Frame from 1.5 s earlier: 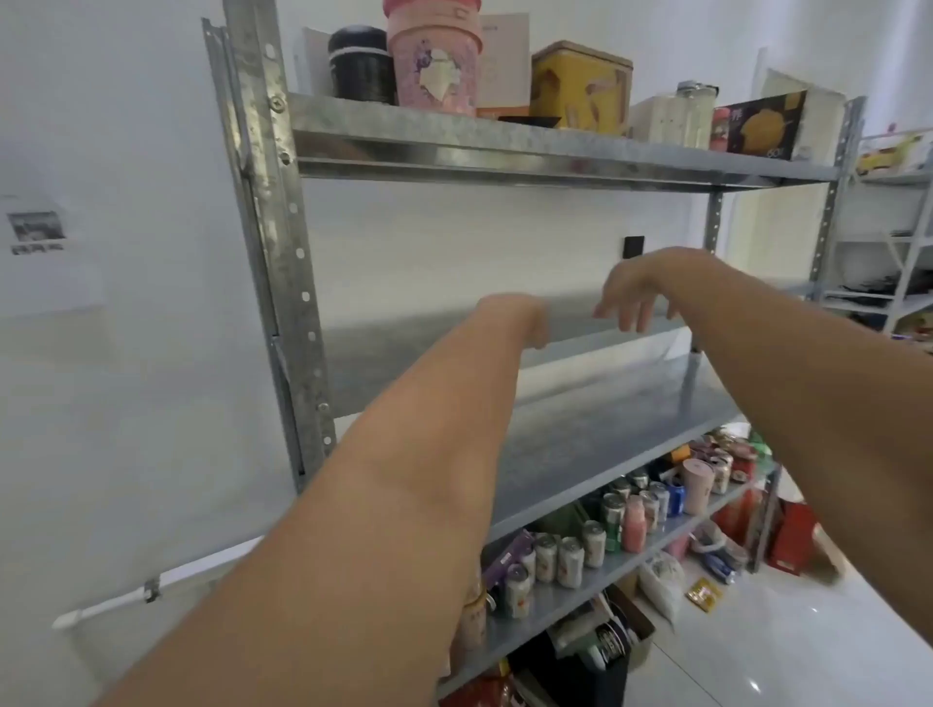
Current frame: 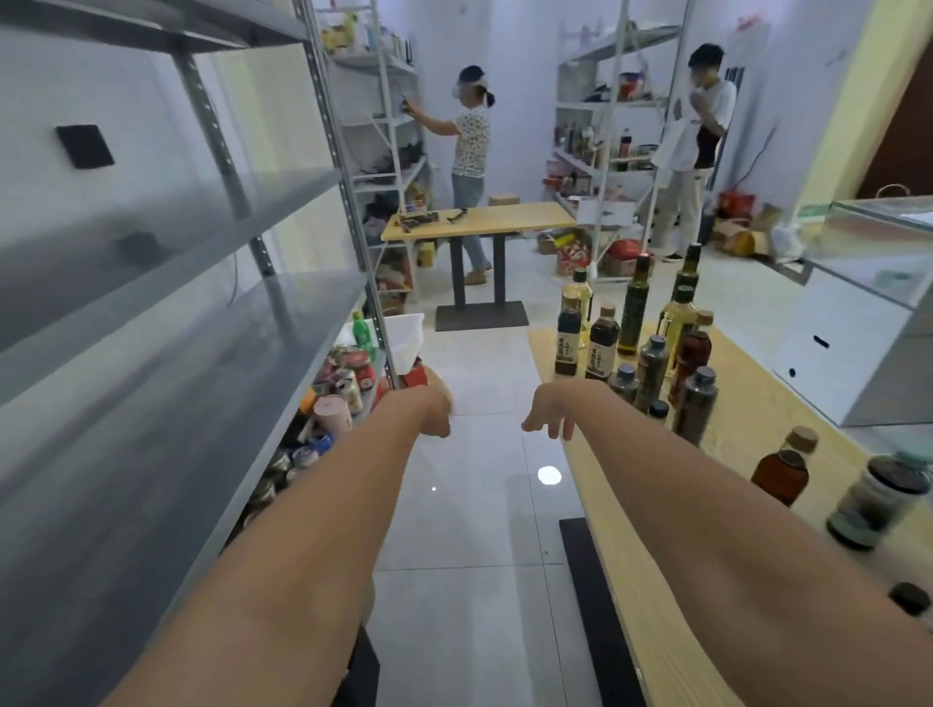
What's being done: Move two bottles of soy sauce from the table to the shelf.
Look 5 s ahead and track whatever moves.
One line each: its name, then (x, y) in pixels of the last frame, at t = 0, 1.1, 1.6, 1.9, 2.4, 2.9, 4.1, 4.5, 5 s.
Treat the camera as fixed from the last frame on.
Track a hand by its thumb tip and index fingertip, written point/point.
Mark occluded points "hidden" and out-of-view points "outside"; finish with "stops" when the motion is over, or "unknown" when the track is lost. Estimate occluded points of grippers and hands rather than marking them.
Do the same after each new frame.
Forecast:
soy sauce bottle with cream label: (567, 343) (567, 343) (567, 343) (571, 341) (574, 335) (542, 298) (254, 121) (157, 151) outside
soy sauce bottle with cream label: (601, 347) (601, 347) (601, 347) (602, 345) (605, 342) (597, 314) (281, 113) (180, 144) outside
left hand: (445, 432)/(434, 420) (508, 312)/(507, 295) (552, 327)/(558, 307) (564, 334)/(572, 321) (574, 328)/(576, 317) (549, 276)/(548, 277) (253, 85)/(246, 93) (156, 110)/(138, 118) outside
right hand: (524, 427)/(540, 426) (564, 340)/(577, 337) (597, 346)/(627, 337) (593, 343)/(626, 329) (593, 334)/(617, 331) (596, 288)/(601, 298) (278, 80)/(270, 99) (170, 105)/(172, 123) outside

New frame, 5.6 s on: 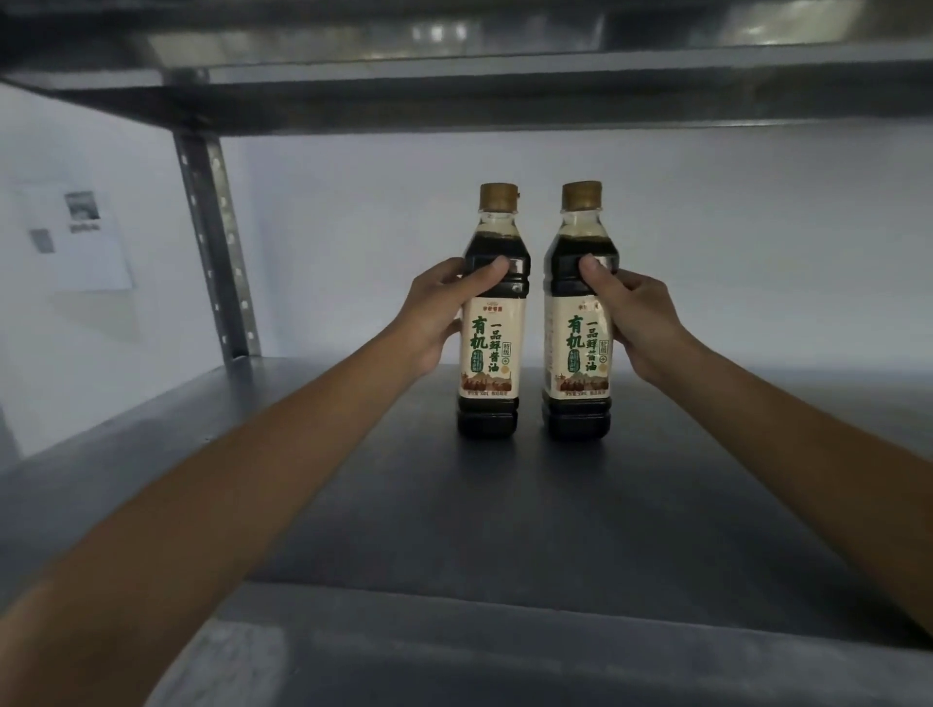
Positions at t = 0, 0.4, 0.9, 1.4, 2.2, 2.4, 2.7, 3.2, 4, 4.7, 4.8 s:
soy sauce bottle with cream label: (493, 318) (456, 311) (462, 312) (459, 309) (335, 301) (312, 295) (289, 294) (285, 294) (283, 294) hidden hidden
soy sauce bottle with cream label: (579, 315) (516, 308) (520, 307) (502, 309) (318, 300) (293, 295) (277, 291) (270, 291) (258, 291) (293, 334) hidden
left hand: (502, 267)/(497, 271) (456, 283)/(453, 272) (464, 405)/(462, 357) (457, 401)/(458, 363) (323, 377)/(335, 343) (300, 368)/(308, 332) (284, 345)/(287, 325) (276, 346)/(282, 326) (274, 355)/(278, 331) (869, 512)/(780, 462) outside
right hand: (578, 259)/(578, 287) (516, 265)/(516, 288) (518, 401)/(512, 349) (512, 399)/(504, 352) (368, 377)/(378, 338) (342, 367)/(356, 332) (323, 361)/(340, 328) (323, 361)/(338, 328) (321, 365)/(340, 343) outside outside

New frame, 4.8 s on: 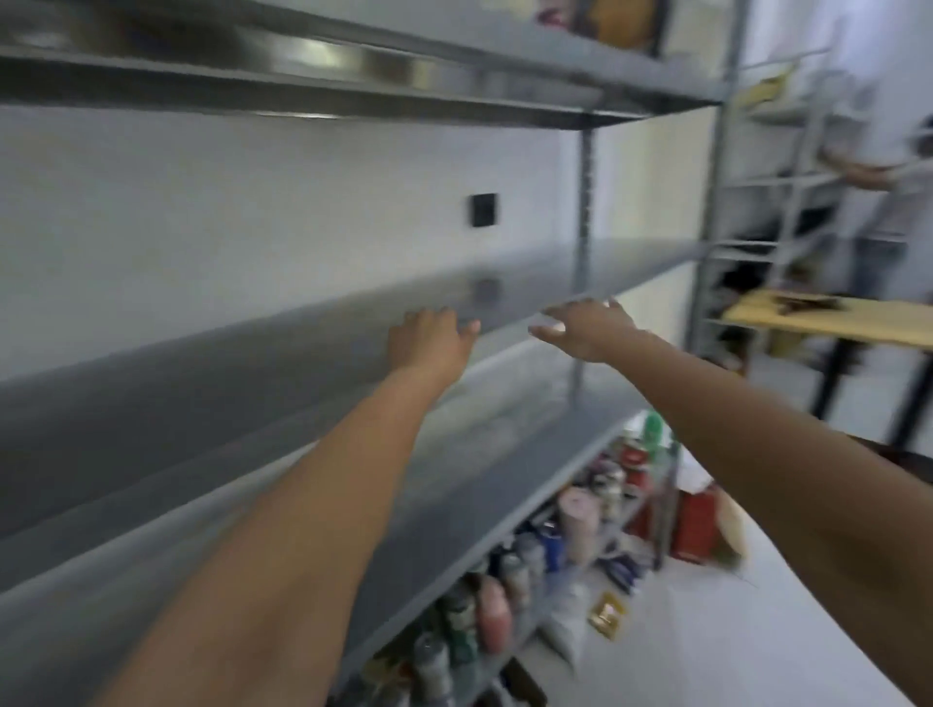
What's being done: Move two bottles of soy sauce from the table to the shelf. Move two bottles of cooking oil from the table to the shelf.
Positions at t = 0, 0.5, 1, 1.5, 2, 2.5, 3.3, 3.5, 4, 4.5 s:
yellow oil bottle with green cap: hidden outside outside outside outside outside (893, 378) (769, 312) (401, 244) outside
tall dark green olive oil bottle: hidden outside outside outside outside outside outside (867, 297) (485, 231) outside
left hand: (472, 324)/(446, 326) (819, 505)/(805, 466) outside outside outside outside outside/(899, 334) (820, 298)/(765, 267) (451, 216)/(376, 178) outside
right hand: (529, 327)/(542, 314) (866, 500)/(898, 483) outside outside outside outside outside (855, 288)/(861, 265) (478, 175)/(478, 160) outside

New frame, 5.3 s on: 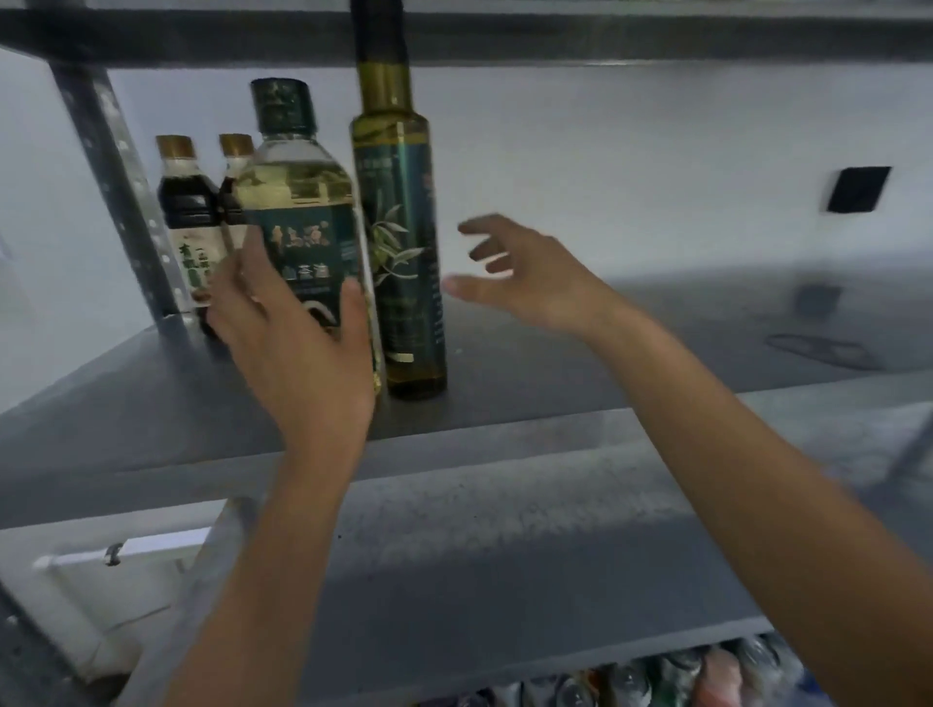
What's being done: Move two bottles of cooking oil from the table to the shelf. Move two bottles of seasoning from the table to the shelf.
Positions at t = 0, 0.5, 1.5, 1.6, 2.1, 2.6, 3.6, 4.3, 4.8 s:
large dark seasoning bottle with gray cap: hidden hidden hidden hidden hidden hidden outside (256, 280) (212, 307)
small amber seasoning bottle with black cap: hidden hidden hidden hidden hidden hidden outside (458, 343) (448, 339)
left hand: (349, 275)/(253, 231) outside unknown
right hand: (439, 276)/(455, 227) outside unknown

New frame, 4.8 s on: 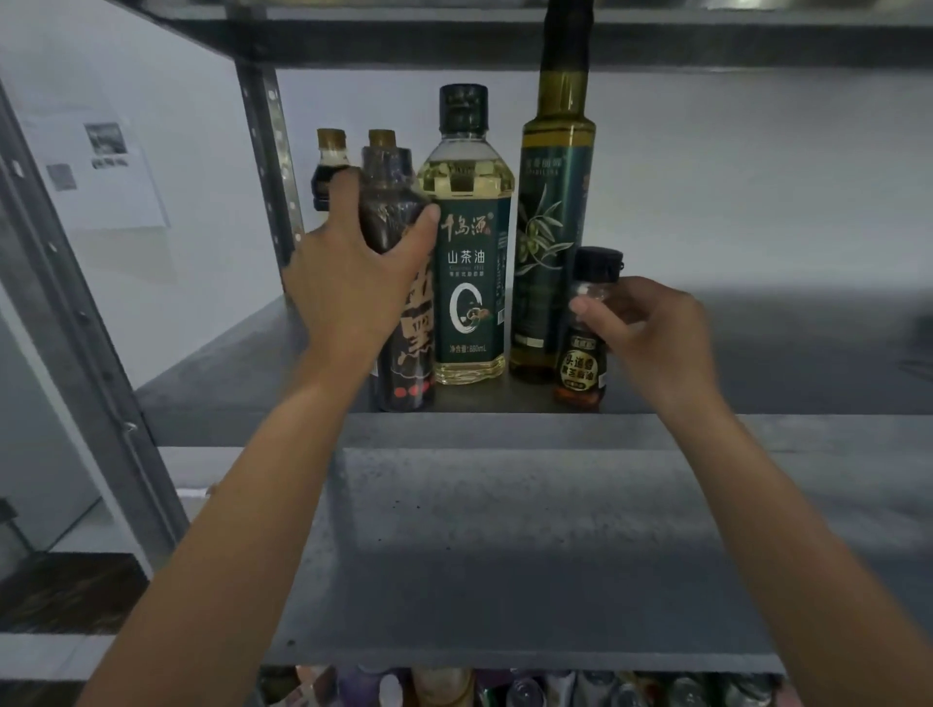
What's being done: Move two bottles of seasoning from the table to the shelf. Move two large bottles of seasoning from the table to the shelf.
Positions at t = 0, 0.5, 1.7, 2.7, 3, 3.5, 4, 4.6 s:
right hand: (571, 298)/(585, 305) (564, 314)/(590, 284) unknown

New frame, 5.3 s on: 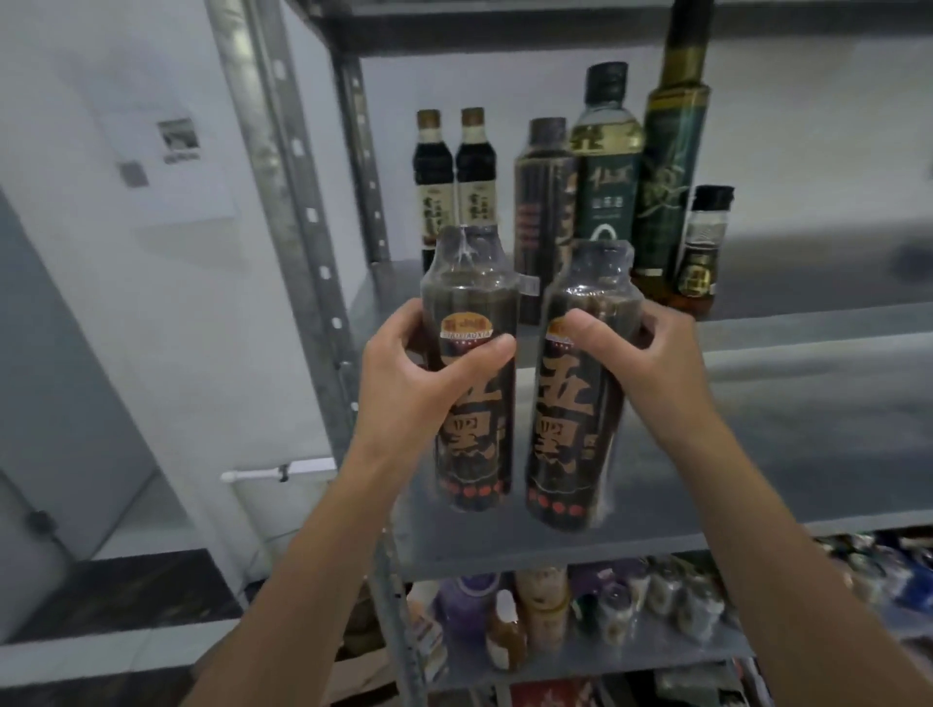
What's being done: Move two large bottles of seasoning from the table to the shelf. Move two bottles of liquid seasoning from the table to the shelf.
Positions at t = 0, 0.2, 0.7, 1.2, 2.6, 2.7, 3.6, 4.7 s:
large dark seasoning bottle with gray cap: (471, 372) (419, 307) (404, 231) (404, 242) (391, 249) hidden hidden hidden
large dark seasoning bottle with gray cap: (582, 386) (518, 317) (478, 237) (472, 238) (455, 253) (455, 253) hidden hidden
left hand: (522, 351)/(485, 316) (460, 279)/(411, 264) (438, 198)/(394, 192) (417, 214)/(384, 198) (625, 699)/(600, 604) outside/(659, 627) outside unknown
right hand: (571, 316)/(574, 328) (487, 251)/(503, 265) (437, 173)/(479, 182) (438, 222)/(484, 190) (692, 699)/(720, 634) (774, 699)/(805, 651) outside unknown

